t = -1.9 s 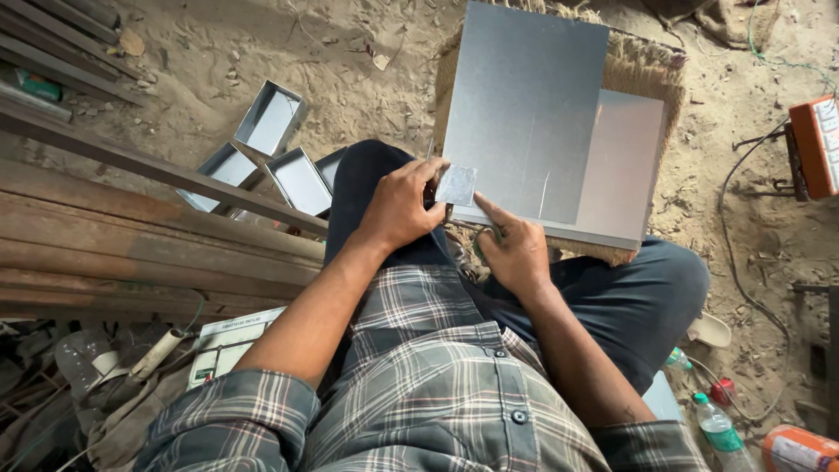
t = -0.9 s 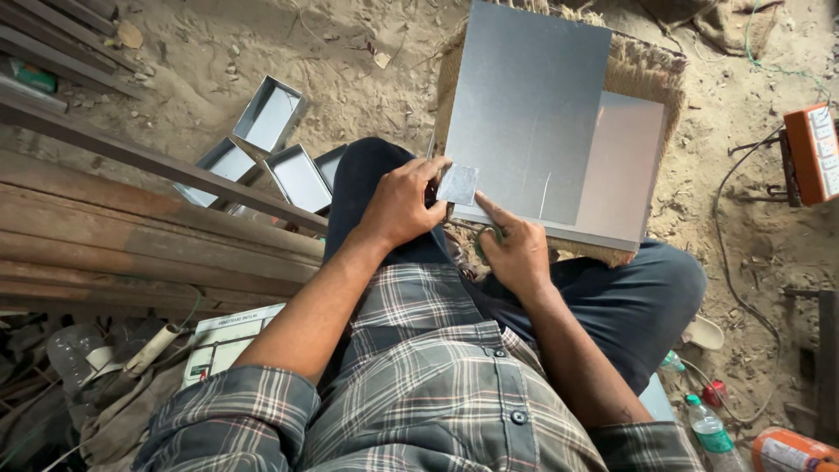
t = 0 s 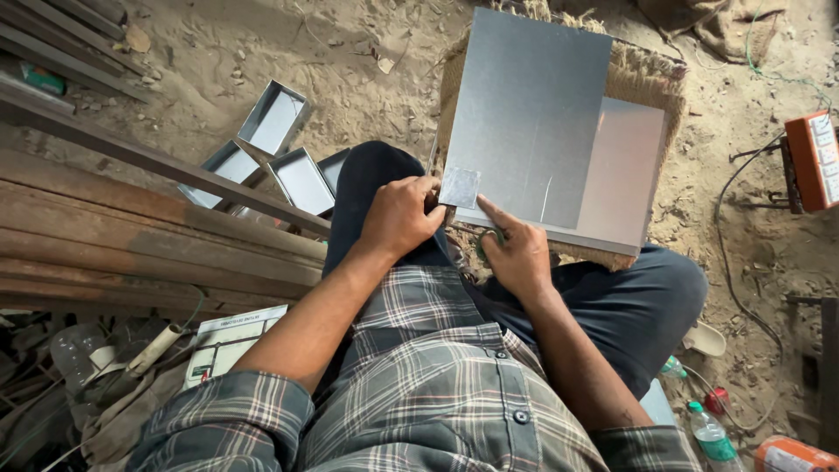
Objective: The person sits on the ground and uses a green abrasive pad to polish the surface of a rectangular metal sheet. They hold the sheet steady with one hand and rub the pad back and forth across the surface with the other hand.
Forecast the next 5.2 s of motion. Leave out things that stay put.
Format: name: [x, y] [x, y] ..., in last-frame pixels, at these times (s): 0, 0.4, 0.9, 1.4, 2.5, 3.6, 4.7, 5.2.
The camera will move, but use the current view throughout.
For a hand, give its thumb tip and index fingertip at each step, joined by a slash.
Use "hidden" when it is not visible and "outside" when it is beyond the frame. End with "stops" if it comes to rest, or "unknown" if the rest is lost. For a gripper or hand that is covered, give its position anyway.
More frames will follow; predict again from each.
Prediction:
round green abrasive disc: [496, 240] [495, 240] [492, 241] [492, 228] [478, 172] [478, 204] [520, 218] [517, 219]
left hand: [445, 205]/[440, 184] [445, 201]/[440, 186] [456, 185]/[436, 168] [456, 181]/[434, 168] [451, 179]/[429, 172] [454, 180]/[431, 171] [456, 180]/[441, 166] [449, 214]/[458, 159]
right hand: [491, 236]/[483, 194] [491, 234]/[482, 194] [487, 237]/[479, 196] [488, 222]/[492, 189] [472, 179]/[483, 146] [471, 200]/[478, 174] [513, 212]/[532, 188] [508, 219]/[525, 191]

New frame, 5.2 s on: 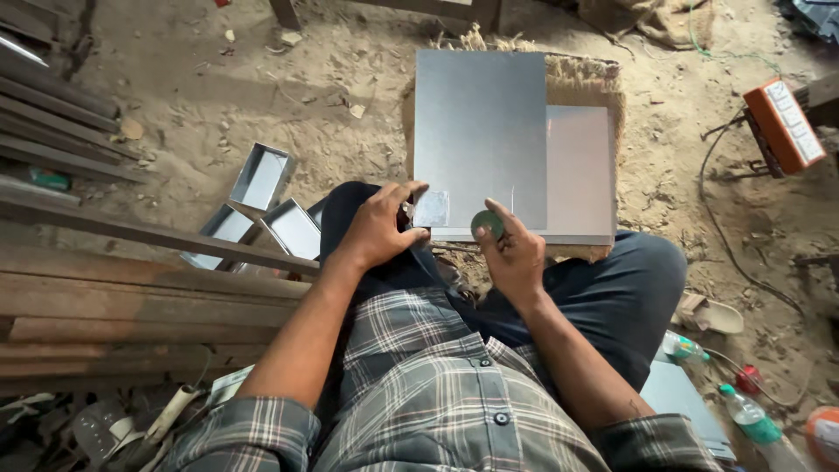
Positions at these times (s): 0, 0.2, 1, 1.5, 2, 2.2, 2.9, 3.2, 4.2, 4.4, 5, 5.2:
round green abrasive disc: [488, 226] [495, 227] [496, 227] [493, 225] [491, 224] [490, 224] [482, 225] [464, 204] [451, 182] [453, 218] [460, 191] [452, 210]
left hand: [426, 233]/[424, 183] [422, 230]/[423, 187] [421, 232]/[423, 191] [420, 231]/[423, 191] [402, 191]/[395, 176] [401, 193]/[407, 201] [423, 203]/[406, 205] [428, 204]/[403, 203] [429, 207]/[403, 211] stops
right hand: [480, 227]/[490, 199] [486, 228]/[498, 200] [489, 227]/[501, 200] [486, 226]/[496, 199] [484, 224]/[496, 198] [484, 223]/[495, 197] [473, 229]/[485, 199] [455, 207]/[462, 184] [449, 183]/[450, 167] [446, 204]/[445, 190] [458, 192]/[462, 173] [447, 217]/[450, 197]

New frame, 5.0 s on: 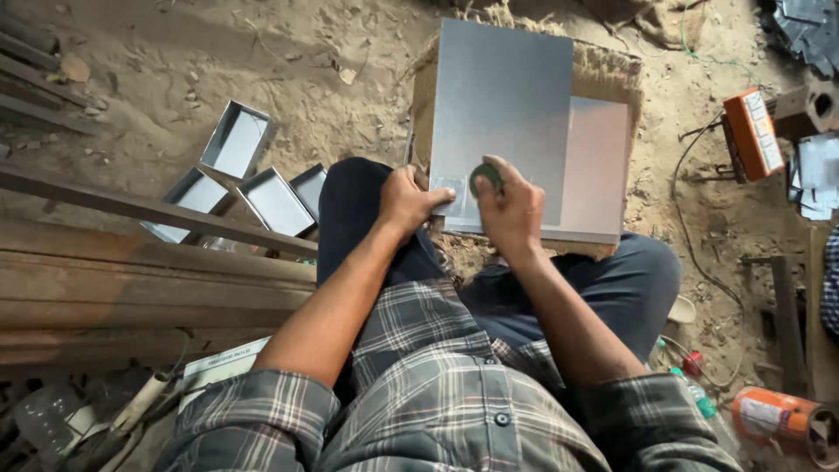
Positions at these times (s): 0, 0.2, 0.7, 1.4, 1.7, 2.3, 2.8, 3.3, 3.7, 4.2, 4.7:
small square metal piece: [447, 197] [447, 195] [441, 201] [440, 200] [438, 199] [439, 202] [441, 202] [436, 202] [438, 198] [435, 198] [407, 177]
round green abrasive disc: [486, 180] [478, 199] [471, 169] [449, 166] [423, 166] [445, 170] [447, 169] [419, 168] [512, 175] [476, 262] [492, 253]
left hand: [451, 194]/[426, 193] [452, 194]/[425, 192] [445, 196]/[418, 194] [441, 194]/[418, 192] [441, 196]/[417, 193] [441, 196]/[418, 195] [442, 197]/[417, 196] [439, 195]/[416, 196] [441, 193]/[423, 193] [455, 196]/[427, 179] [428, 178]/[424, 181]
right hand: [485, 180]/[490, 161] [473, 205]/[476, 186] [466, 171]/[471, 152] [443, 169]/[449, 164] [426, 172]/[432, 160] [440, 172]/[444, 162] [441, 176]/[447, 166] [423, 176]/[430, 166] [508, 176]/[506, 174] [472, 266]/[478, 258] [488, 256]/[488, 253]

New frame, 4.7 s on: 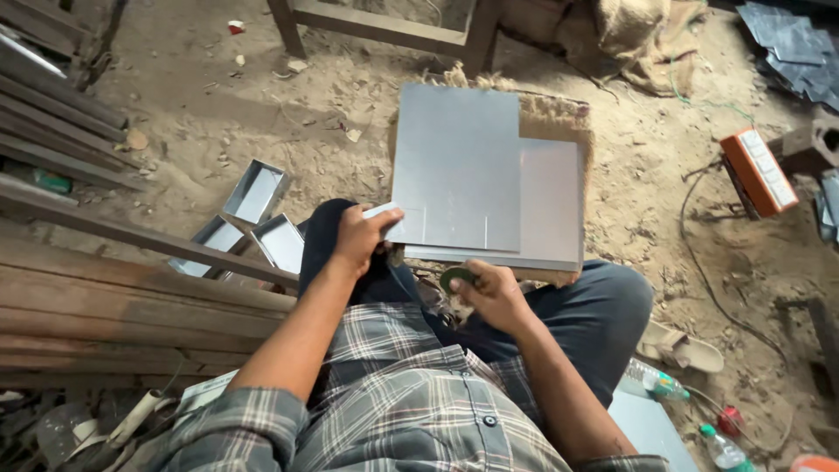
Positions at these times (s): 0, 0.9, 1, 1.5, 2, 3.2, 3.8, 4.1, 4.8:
large grey rectangular metal sheet: [456, 168] [543, 197] [544, 195] [483, 197] [479, 201] [472, 195] [467, 195] stops
small square metal piece: [380, 212] [402, 235] [379, 227] [379, 227] [381, 226] [378, 220] [369, 217] [372, 217] [381, 221]
round green abrasive disc: [458, 281] [614, 237] [631, 226] [542, 230] [486, 275] [479, 284] [482, 314] [483, 305] [504, 284]
left hand: [397, 212]/[396, 215] [410, 230]/[409, 222] [385, 219]/[382, 212] [384, 219]/[379, 216] [380, 215]/[378, 217] [388, 216]/[379, 213] [375, 210]/[369, 208] [376, 210]/[370, 208] [387, 215]/[380, 210]
right hand: [453, 283]/[456, 281] [607, 243]/[609, 236] [625, 230]/[624, 223] [533, 227]/[533, 229] [480, 275]/[484, 270] [478, 287]/[485, 278] [482, 313]/[486, 305] [484, 303]/[487, 295] [507, 286]/[515, 274]

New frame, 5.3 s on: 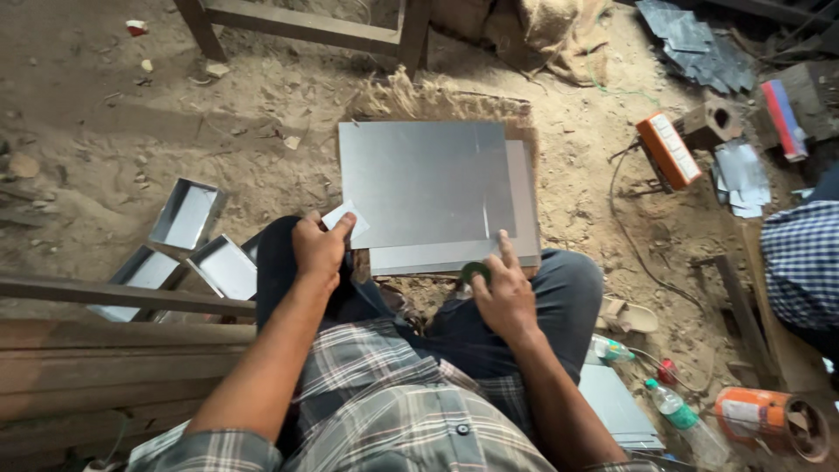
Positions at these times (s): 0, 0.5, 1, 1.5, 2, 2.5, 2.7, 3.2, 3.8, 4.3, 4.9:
small square metal piece: [346, 220] [349, 229] [359, 234] [374, 237] stops
round green abrasive disc: [476, 274] [481, 279] [481, 275] [479, 285] [472, 306] [448, 301] [413, 298] [407, 291] stops
left hand: [353, 215]/[344, 220] [335, 223]/[340, 233] [352, 229]/[348, 233] [363, 237]/[357, 234] [376, 250]/[360, 240] [380, 259]/[365, 233] [378, 258]/[366, 236] [369, 255]/[361, 235] stops
right hand: [477, 276]/[484, 268] [482, 277]/[488, 269] [480, 276]/[489, 268] [479, 288]/[487, 274] [474, 311]/[478, 291] [447, 309]/[445, 293] [417, 305]/[415, 289] [410, 295]/[408, 284] stops

